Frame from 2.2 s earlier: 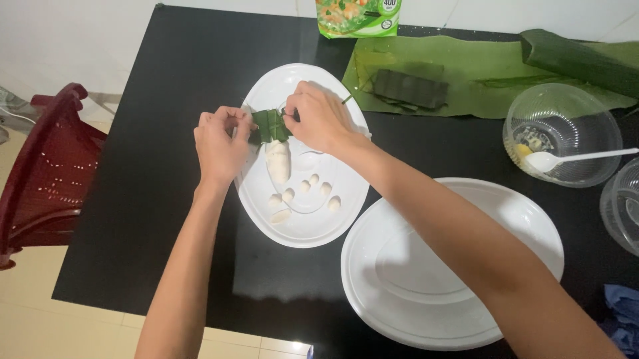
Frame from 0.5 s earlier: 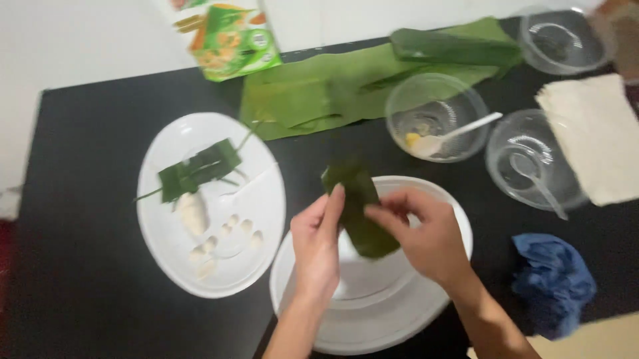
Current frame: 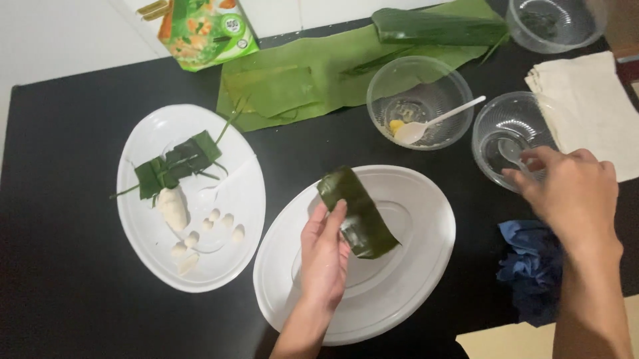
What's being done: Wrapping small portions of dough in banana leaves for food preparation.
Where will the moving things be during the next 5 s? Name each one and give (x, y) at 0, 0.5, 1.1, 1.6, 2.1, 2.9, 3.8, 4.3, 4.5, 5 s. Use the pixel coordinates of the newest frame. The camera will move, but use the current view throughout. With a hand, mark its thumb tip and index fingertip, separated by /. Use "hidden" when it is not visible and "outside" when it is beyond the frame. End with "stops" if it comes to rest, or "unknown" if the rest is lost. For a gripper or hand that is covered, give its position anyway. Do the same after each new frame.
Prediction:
banana leaf wrapper piece: (357, 213) (362, 214) (358, 233) (349, 231) (344, 231) (343, 248) (218, 327) (226, 303) (246, 297) (305, 277)
clear plastic spoon: (519, 160) (523, 143) (378, 227) (360, 233) (366, 212) (516, 162) hidden hidden hidden (503, 168)
small white dough ball: (228, 220) (228, 220) (228, 220) (228, 220) (228, 220) (228, 220) (226, 212) (224, 207) (261, 255) (319, 263)
left hand: (343, 204)/(345, 191) (343, 207)/(331, 201) (329, 223)/(350, 262) (320, 222)/(354, 220) (311, 229)/(323, 253) (310, 230)/(340, 214) (185, 317)/(215, 284) (181, 312)/(206, 278) (212, 296)/(228, 314) (303, 268)/(307, 249)
right hand: (506, 173)/(526, 161) (534, 153)/(536, 150) (407, 234)/(389, 230) (387, 241)/(370, 236) (400, 216)/(379, 217) (522, 169)/(527, 167) (187, 202)/(196, 199) (190, 224)/(200, 222) (219, 279)/(217, 268) (307, 294)/(297, 253)

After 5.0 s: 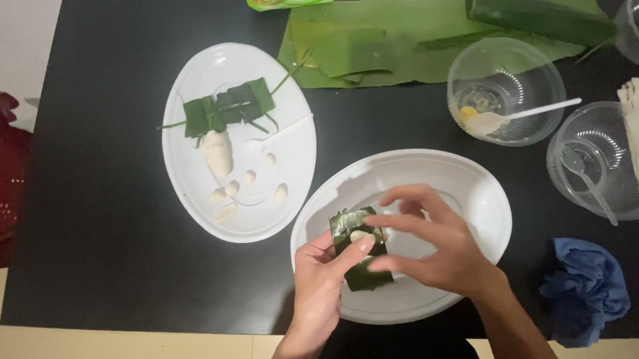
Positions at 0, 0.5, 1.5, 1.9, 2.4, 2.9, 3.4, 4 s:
banana leaf wrapper piece: (360, 248) (392, 241) (410, 245) (411, 250) (412, 250) (410, 249) (412, 255) (413, 248)
small white dough ball: (360, 237) (385, 230) (406, 232) (409, 236) (409, 240) (410, 243) (406, 247) (411, 238)
left hand: (368, 239)/(370, 220) (400, 229)/(403, 218) (392, 213)/(417, 220) (380, 213)/(375, 259) (392, 216)/(415, 244) (420, 237)/(423, 239) (430, 244)/(429, 257) (391, 215)/(412, 247)
right hand: (371, 266)/(371, 221) (444, 230)/(433, 212) (419, 257)/(422, 221) (412, 254)/(411, 227) (407, 262)/(409, 215) (412, 251)/(406, 224) (410, 264)/(398, 237) (412, 252)/(408, 223)

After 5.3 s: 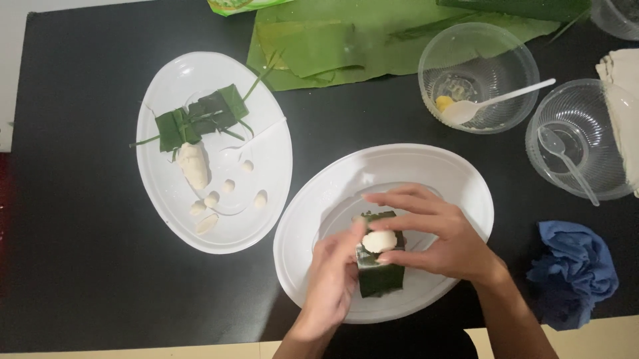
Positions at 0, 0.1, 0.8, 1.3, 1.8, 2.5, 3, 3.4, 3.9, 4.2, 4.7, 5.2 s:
banana leaf wrapper piece: (380, 254) (379, 250) (372, 243) (374, 243) (384, 250) (379, 249) (378, 240) (380, 243) (376, 240) (374, 227) (400, 224) (383, 229)
white plastic spoon: (491, 101) (491, 101) (491, 101) (491, 101) (491, 101) (491, 101) (488, 103) (487, 90) (497, 77) (518, 64) (430, 194) (447, 200)
small white dough ball: (379, 241) (377, 239) (373, 232) (373, 232) (381, 236) (379, 238) (379, 230) (378, 229) (373, 225) (374, 211) (391, 208) (380, 214)
clear bowl with yellow filling: (478, 79) (478, 79) (478, 79) (478, 79) (478, 79) (478, 79) (478, 79) (477, 78) (492, 69) stops
left hand: (361, 221)/(387, 238) (358, 219)/(383, 240) (380, 231)/(385, 218) (360, 224)/(382, 226) (391, 251)/(373, 196) (376, 229)/(374, 198) (383, 223)/(392, 214) (375, 220)/(387, 212) (363, 214)/(381, 204) (355, 214)/(349, 201) (364, 195)/(396, 183) (352, 206)/(345, 244)
right hand: (380, 260)/(370, 228) (377, 252)/(371, 229) (397, 220)/(398, 204) (381, 233)/(380, 222) (384, 229)/(374, 224) (381, 233)/(372, 227) (500, 111)/(496, 88) (503, 87)/(495, 82) (553, 73)/(522, 86) (545, 37)/(535, 62) (454, 185)/(443, 181) (464, 188)/(462, 186)

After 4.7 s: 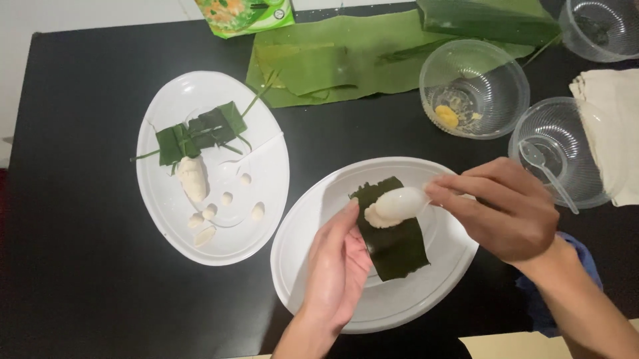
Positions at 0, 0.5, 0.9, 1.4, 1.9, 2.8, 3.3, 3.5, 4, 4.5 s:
banana leaf wrapper piece: (390, 229) (375, 234) (369, 228) (363, 225) (358, 226) (382, 252) (392, 269) (394, 274) (398, 269) (390, 263)
white plastic spoon: (415, 199) (432, 204) (402, 207) (402, 201) (463, 123) (499, 124) stops
small white dough ball: (382, 214) (371, 221) (367, 215) (363, 212) (353, 214) (381, 240) (386, 251) (391, 258) (405, 264) (400, 256)
left hand: (357, 203)/(386, 192) (346, 213)/(340, 249) (346, 213)/(340, 255) (341, 213)/(337, 251) (332, 211)/(332, 233) (397, 258)/(396, 230) (347, 226)/(382, 250) (379, 235)/(401, 236) (398, 255)/(409, 235) (393, 253)/(402, 231)
right hand: (438, 192)/(428, 189) (447, 195)/(445, 193) (415, 208)/(415, 201) (415, 201)/(418, 202) (482, 133)/(477, 132) (398, 217)/(390, 247) (424, 244)/(366, 237) (433, 270)/(372, 243) (490, 266)/(381, 240) (400, 247)/(393, 234)

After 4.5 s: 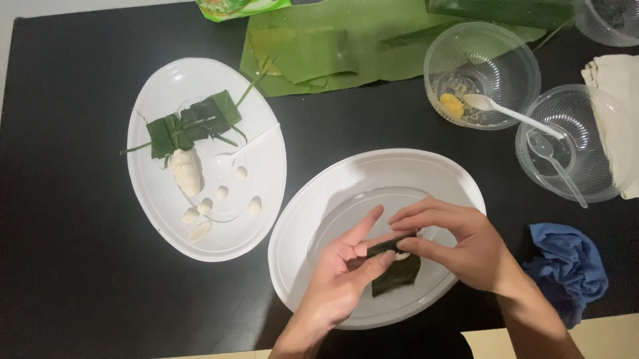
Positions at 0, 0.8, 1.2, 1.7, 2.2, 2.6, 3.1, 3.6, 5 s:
banana leaf wrapper piece: (391, 263) (383, 256) (379, 260) (382, 264) (379, 259) (376, 257) (386, 259) (389, 259) (382, 249)
left hand: (394, 253)/(404, 229) (379, 238)/(389, 226) (376, 237)/(387, 232) (371, 239)/(388, 225) (373, 243)/(377, 218) (370, 236)/(377, 219) (384, 244)/(382, 214) (385, 242)/(395, 231) (377, 244)/(378, 208)
right hand: (402, 246)/(395, 233) (385, 232)/(382, 220) (381, 234)/(378, 229) (387, 249)/(374, 242) (386, 243)/(380, 223) (381, 242)/(379, 228) (389, 229)/(390, 234) (399, 240)/(397, 231) (393, 240)/(400, 233)

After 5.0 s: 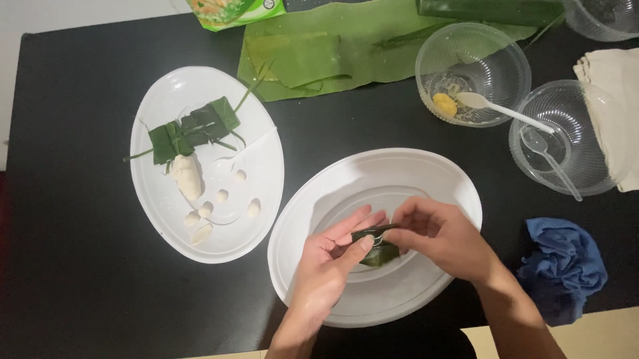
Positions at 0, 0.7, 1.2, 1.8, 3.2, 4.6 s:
banana leaf wrapper piece: (377, 245) (373, 245) (373, 232) (369, 228) (317, 218) (300, 246)
left hand: (371, 239)/(372, 206) (372, 228)/(354, 260) (373, 232)/(375, 220) (372, 236)/(377, 228) (340, 227)/(308, 262) (297, 253)/(315, 247)
right hand: (388, 237)/(395, 229) (381, 234)/(383, 235) (386, 227)/(386, 220) (389, 236)/(385, 219) (387, 173)/(393, 179) (394, 24)/(384, 31)

